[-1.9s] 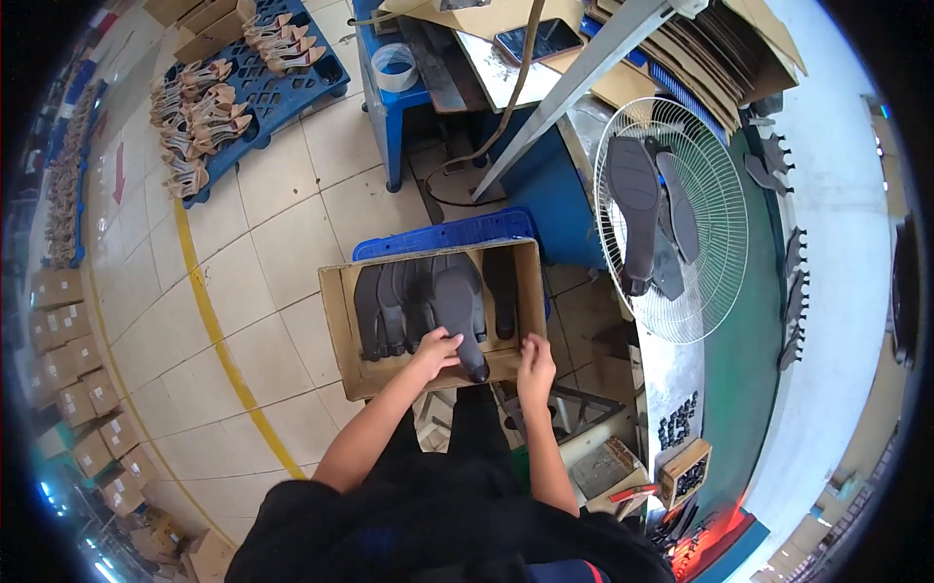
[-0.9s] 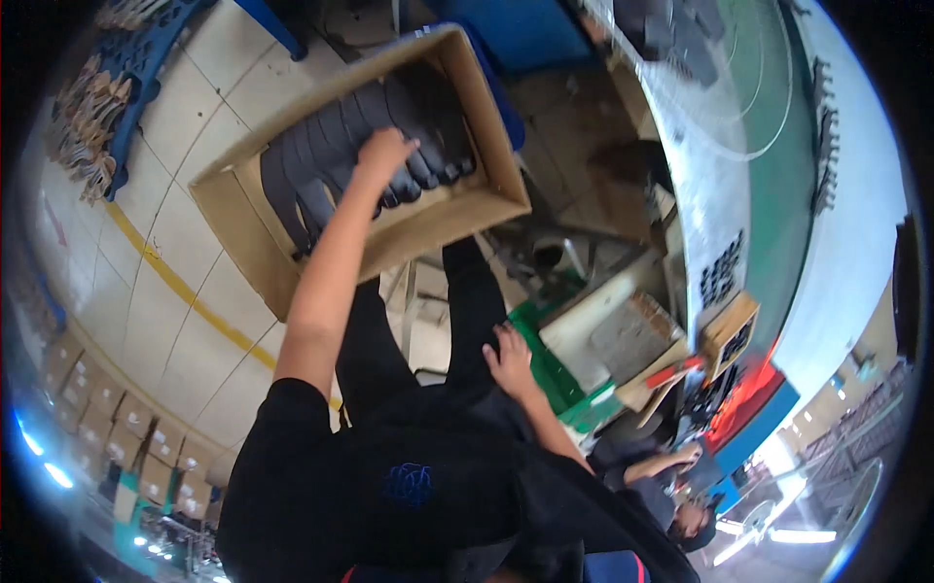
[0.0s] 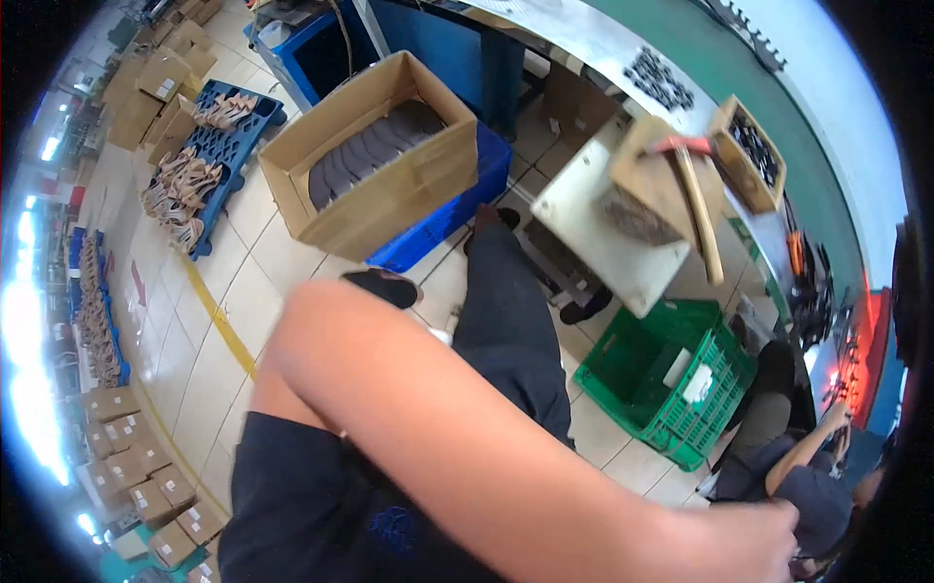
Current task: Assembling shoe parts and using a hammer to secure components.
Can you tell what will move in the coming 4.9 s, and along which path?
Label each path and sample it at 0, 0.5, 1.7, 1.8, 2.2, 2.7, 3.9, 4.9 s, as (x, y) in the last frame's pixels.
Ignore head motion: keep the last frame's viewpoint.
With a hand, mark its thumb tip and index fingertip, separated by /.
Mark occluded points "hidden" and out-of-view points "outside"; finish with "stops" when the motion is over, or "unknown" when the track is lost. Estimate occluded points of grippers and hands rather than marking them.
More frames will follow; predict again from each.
red-headed hammer with wooden handle: (690, 189) (690, 189) (690, 189) (690, 189) (690, 189) (690, 189) (690, 189) (780, 285)
left hand: (708, 544)/(722, 527) outside (339, 340)/(334, 328) (348, 359)/(349, 356) unknown
right hand: (542, 383)/(528, 382) (546, 352)/(529, 352) (638, 356)/(630, 356) (652, 320)/(642, 309) (612, 365)/(591, 362) (603, 364)/(584, 367) unknown

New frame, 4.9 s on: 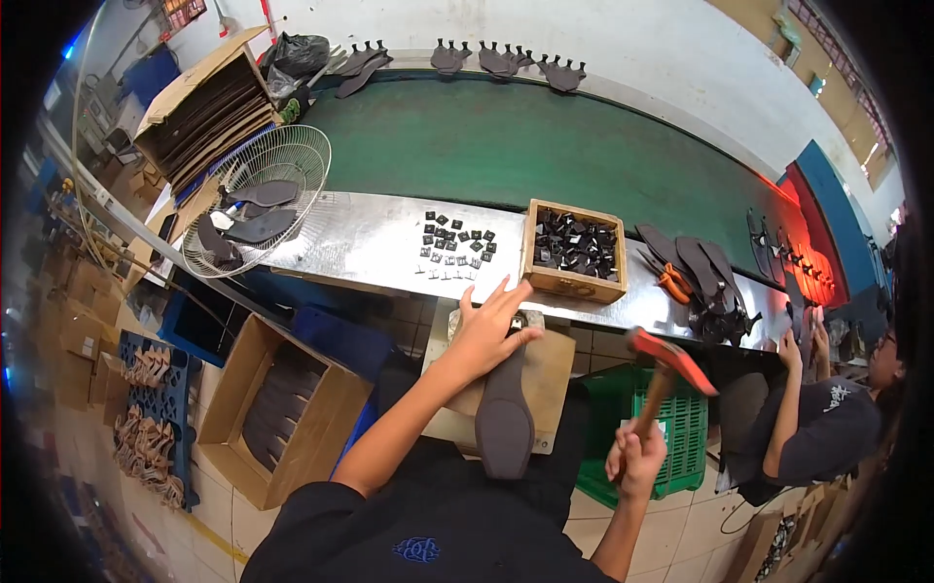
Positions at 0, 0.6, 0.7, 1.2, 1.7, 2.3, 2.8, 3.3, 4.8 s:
red-headed hammer with wooden handle: (660, 386) (651, 392) (653, 369) (581, 377) (599, 361) (586, 314) (583, 336) (606, 341) (551, 348)
square wooden work block: (511, 375) (511, 375) (511, 375) (511, 375) (508, 371) (501, 355) (493, 376) stops
dark heeled shoe sole: (504, 404) (505, 400) (505, 400) (505, 400) (505, 400) (505, 400) (505, 400) (503, 411) (513, 430)
small black heel tip: hidden hidden (532, 244) (536, 385) (570, 364) (557, 319) (553, 341) (575, 337) (516, 355)
left hand: (541, 332)/(533, 306) (481, 213)/(475, 211) (521, 264)/(529, 254) (517, 403)/(527, 397) (494, 317)/(492, 298) (456, 311)/(470, 311) (447, 329)/(462, 325) (495, 343)/(500, 314) (511, 369)/(515, 350)
right hand: (631, 431)/(628, 434) (636, 383)/(622, 361) (633, 365)/(621, 340) (545, 393)/(546, 376) (576, 370)/(577, 362) (564, 320)/(564, 311) (560, 345)/(559, 336) (580, 346)/(583, 329) (537, 369)/(540, 348)

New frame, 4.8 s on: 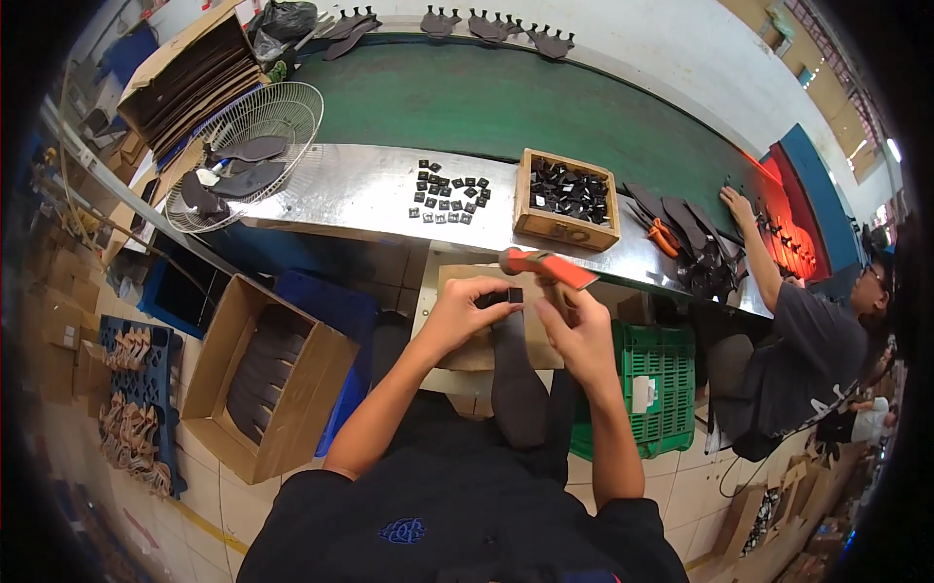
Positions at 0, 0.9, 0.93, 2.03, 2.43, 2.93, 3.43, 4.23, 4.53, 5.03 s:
red-headed hammer with wooden handle: (552, 284) (541, 311) (558, 314) (533, 337) (533, 337) (533, 337) (533, 337) (576, 335) (684, 411) (675, 350)
dark heeled shoe sole: (515, 372) (516, 377) (516, 376) (535, 459) (538, 468) (273, 120) hidden hidden hidden hidden
dark heeled shoe sole: hidden hidden hidden hidden hidden hidden (729, 219) (490, 372) (516, 345) (516, 345)
small black heel tip: (515, 294) (509, 296) (509, 296) (558, 391) (567, 406) hidden hidden hidden hidden hidden
left hand: (511, 308)/(513, 289) (508, 332)/(490, 253) (508, 332)/(490, 253) (556, 411)/(564, 438) (562, 421)/(566, 455) (157, 159)/(169, 151) (304, 166)/(282, 122) (521, 309)/(512, 265) (481, 219)/(470, 188) (429, 162)/(432, 165)
right hand: (539, 303)/(541, 283) (540, 346)/(547, 317) (553, 351)/(560, 322) (593, 376)/(532, 391) (605, 389)/(541, 409) (682, 322)/(663, 314) (745, 215)/(740, 227) (573, 364)/(593, 350) (653, 392)/(648, 400) (648, 336)/(634, 348)

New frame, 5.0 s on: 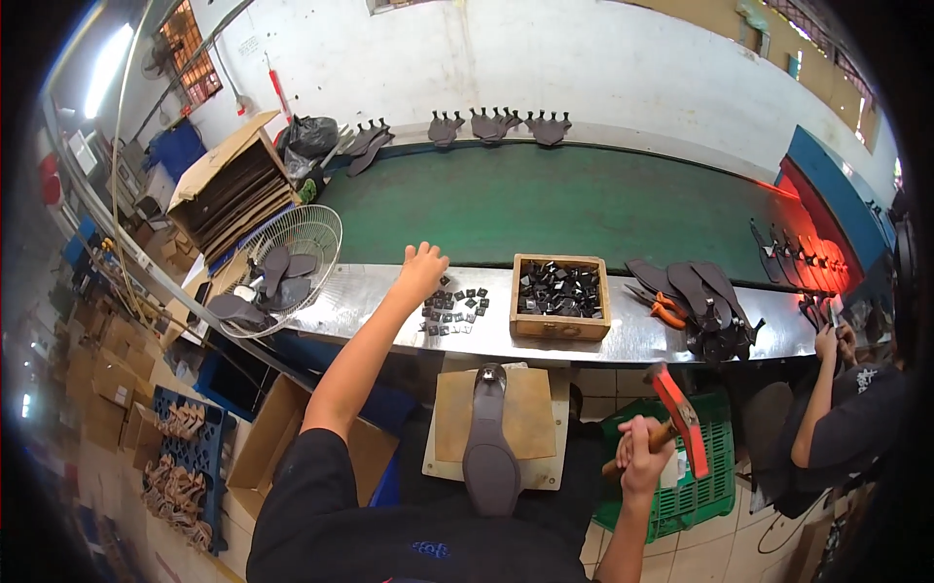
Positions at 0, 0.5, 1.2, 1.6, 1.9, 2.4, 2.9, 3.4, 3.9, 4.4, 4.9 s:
red-headed hammer with wooden handle: (667, 430) (634, 384) (601, 450) (622, 456) (603, 418) (548, 372) (505, 403) (558, 414) (540, 415) (589, 424) (513, 401)
dark heeled shoe sole: (490, 443) (490, 443) (490, 443) (489, 446) (504, 450) (526, 460) (528, 469) (525, 464) (523, 462) (526, 461) (498, 531)
small black heel tip: hidden hidden (526, 458) (545, 441) (555, 432) (519, 387) (519, 392) (518, 396) (514, 393) (515, 390) (515, 478)
left hand: (438, 276)/(441, 278) (436, 271)/(435, 269) (502, 468)/(512, 469) (486, 401)/(463, 349) (515, 389)/(510, 368) (520, 407)/(517, 389) (514, 408)/(512, 389) (514, 408)/(517, 392) (520, 420)/(496, 356) (519, 422)/(490, 352) (507, 491)/(518, 487)
right hand: (639, 419)/(626, 433) (601, 373)/(585, 378) (540, 466)/(529, 444) (574, 480)/(569, 473) (560, 440)/(561, 432) (527, 392)/(526, 381) (522, 411)/(515, 397) (554, 446)/(563, 408) (545, 457)/(556, 420) (558, 462)/(577, 424) (542, 429)/(529, 396)

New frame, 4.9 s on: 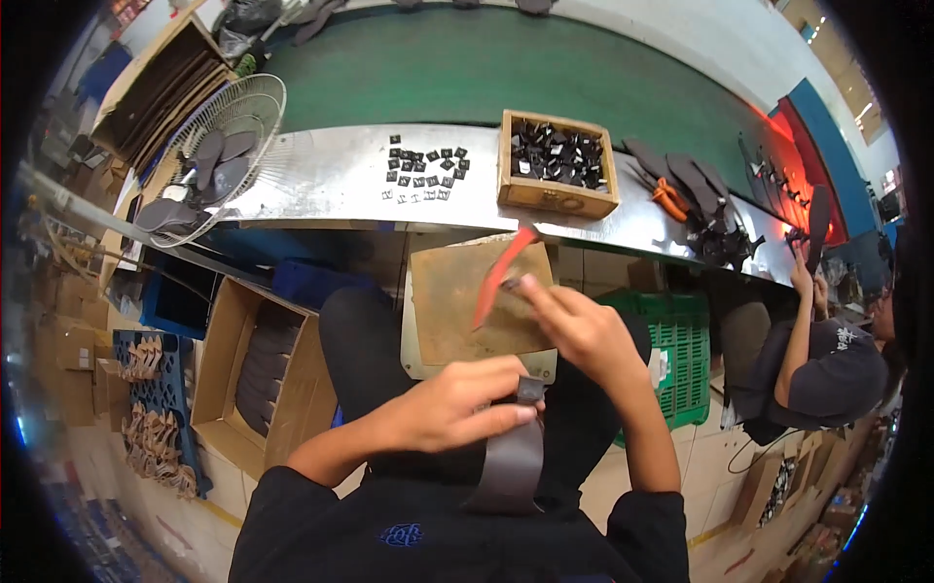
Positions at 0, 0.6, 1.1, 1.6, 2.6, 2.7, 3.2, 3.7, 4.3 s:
red-headed hammer with wooden handle: (514, 284) (527, 305) (527, 305) (527, 305) (642, 347) (670, 379) (646, 331) (664, 299) (590, 265)
dark heeled shoe sole: (512, 455) (543, 464) (197, 109) hidden hidden hidden hidden hidden hidden
dark heeled shoe sole: hidden hidden (738, 185) (759, 165) (476, 356) (504, 333) (504, 333) (504, 333) (478, 342)
small black heel tip: (531, 388) (562, 395) hidden hidden hidden hidden hidden hidden hidden
small black heel tip: (394, 138) (394, 138) (394, 138) (394, 138) (394, 138) (394, 138) (392, 131) (549, 314) (524, 295)
left hand: (526, 407)/(534, 398) (556, 423)/(565, 452) (130, 173)/(144, 162) (354, 153)/(287, 80) (488, 235)/(468, 204) (453, 194)/(436, 167) (397, 132)/(393, 128) (521, 319)/(528, 328) (486, 254)/(475, 216)
right hand: (547, 319)/(536, 279) (600, 398)/(534, 409) (733, 209)/(747, 196) (782, 164)/(773, 180) (636, 388)/(640, 402) (636, 398)/(634, 407) (611, 324)/(597, 347) (580, 318)/(567, 299) (535, 296)/(533, 291)

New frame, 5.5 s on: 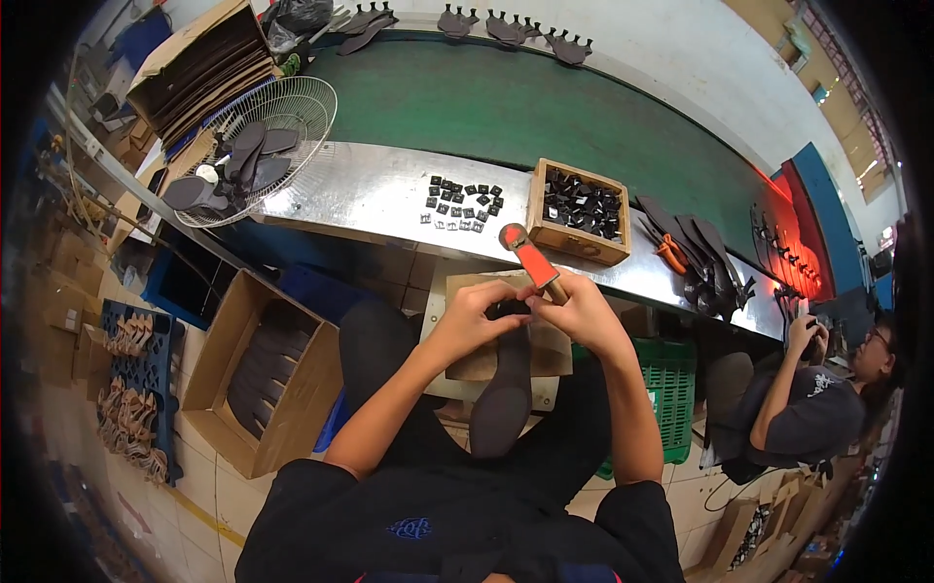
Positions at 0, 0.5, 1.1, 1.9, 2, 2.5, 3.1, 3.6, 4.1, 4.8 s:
red-headed hammer with wooden handle: (540, 271) (588, 328) (542, 332) (538, 323) (543, 332) (549, 338) stops
dark heeled shoe sole: (505, 386) (507, 384) (509, 391) (520, 478) (523, 480) (540, 477) (545, 476) (550, 483) (524, 447) hidden
small black heel tip: (525, 303) (521, 306) (533, 346) (552, 422) (552, 426) (565, 423) (571, 423) (575, 429) hidden hidden
left hand: (522, 321)/(518, 299) (518, 319)/(525, 302) (518, 335)/(508, 249) (541, 442)/(521, 437) (544, 449)/(525, 450) (556, 445)/(559, 474) (552, 448)/(555, 480) (556, 449)/(555, 482) (520, 391)/(531, 400) (280, 288)/(287, 283)
right hand: (532, 302)/(528, 297) (576, 368)/(582, 325) (553, 372)/(565, 334) (557, 345)/(557, 315) (549, 347)/(545, 321) (587, 424)/(529, 428) (596, 426)/(539, 440) (598, 428)/(546, 445) (629, 393)/(563, 382) (742, 328)/(737, 322)

